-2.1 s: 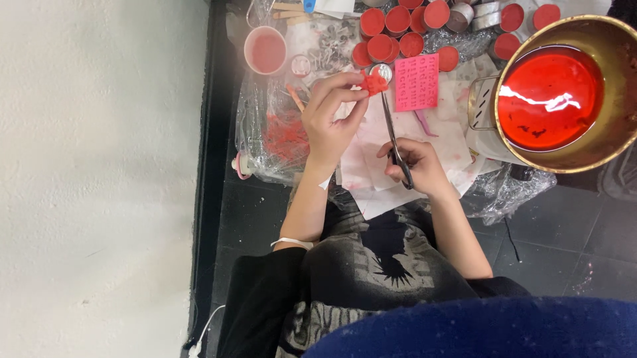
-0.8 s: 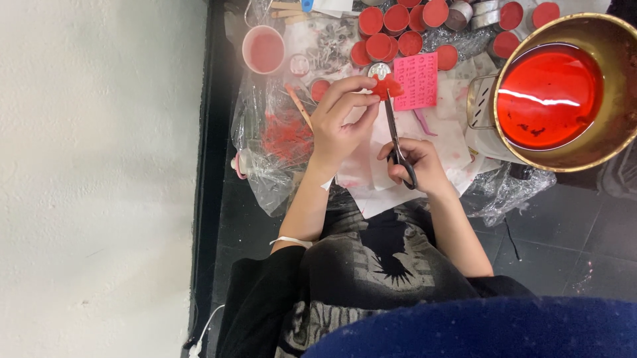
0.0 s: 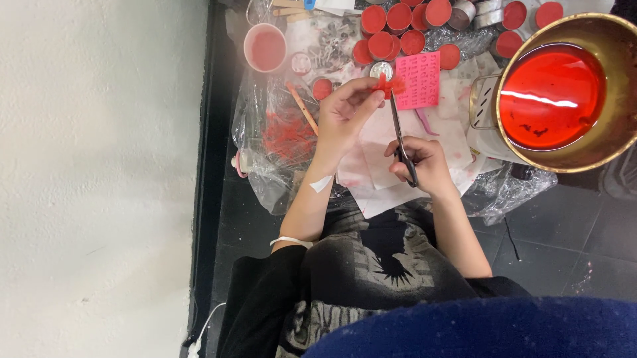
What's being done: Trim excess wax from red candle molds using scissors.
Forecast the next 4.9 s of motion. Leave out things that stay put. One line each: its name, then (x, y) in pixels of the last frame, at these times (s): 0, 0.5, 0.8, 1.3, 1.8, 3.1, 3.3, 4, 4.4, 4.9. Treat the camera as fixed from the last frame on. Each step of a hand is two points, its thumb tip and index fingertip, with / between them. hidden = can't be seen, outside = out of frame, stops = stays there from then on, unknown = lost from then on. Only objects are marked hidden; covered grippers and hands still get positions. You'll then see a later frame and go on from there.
black-handled scissors: (400, 139) (402, 144) (402, 145) (399, 149) (404, 144) (402, 147) (400, 144) (406, 141) (417, 143) (404, 143)
small red wax piece: (388, 87) (384, 100) (382, 101) (377, 111) (384, 101) (389, 109) (383, 104) (389, 102) (390, 92) (388, 89)
left hand: (378, 98)/(378, 81) (373, 107)/(377, 95) (372, 102)/(377, 89) (371, 109)/(378, 100) (384, 114)/(371, 82) (379, 118)/(387, 99) (375, 113)/(379, 78) (371, 102)/(366, 71) (384, 99)/(386, 84) (384, 96)/(385, 87)
right hand: (387, 168)/(390, 155) (392, 176)/(395, 160) (393, 176)/(397, 159) (395, 182)/(397, 165) (396, 175)/(400, 162) (394, 177)/(396, 164) (392, 174)/(396, 161) (405, 174)/(397, 163) (426, 178)/(399, 161) (400, 178)/(392, 163)

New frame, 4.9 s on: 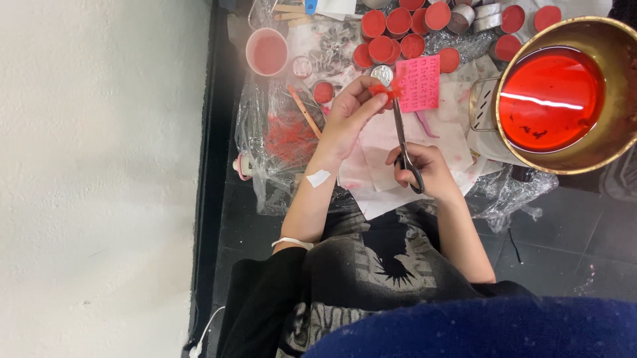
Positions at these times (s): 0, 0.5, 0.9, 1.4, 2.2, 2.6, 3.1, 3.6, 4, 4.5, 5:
small red wax piece: (385, 91) (387, 96) (388, 94) (391, 95) (394, 99) (391, 106) (393, 112) (391, 121) (392, 113) (393, 114) (389, 98)
left hand: (381, 97)/(382, 89) (386, 103)/(386, 90) (382, 98)/(390, 83) (381, 100)/(386, 84) (378, 110)/(392, 88) (377, 108)/(371, 76) (382, 115)/(385, 99) (374, 122)/(387, 113) (381, 118)/(381, 99) (383, 115)/(383, 100) (369, 109)/(367, 94)

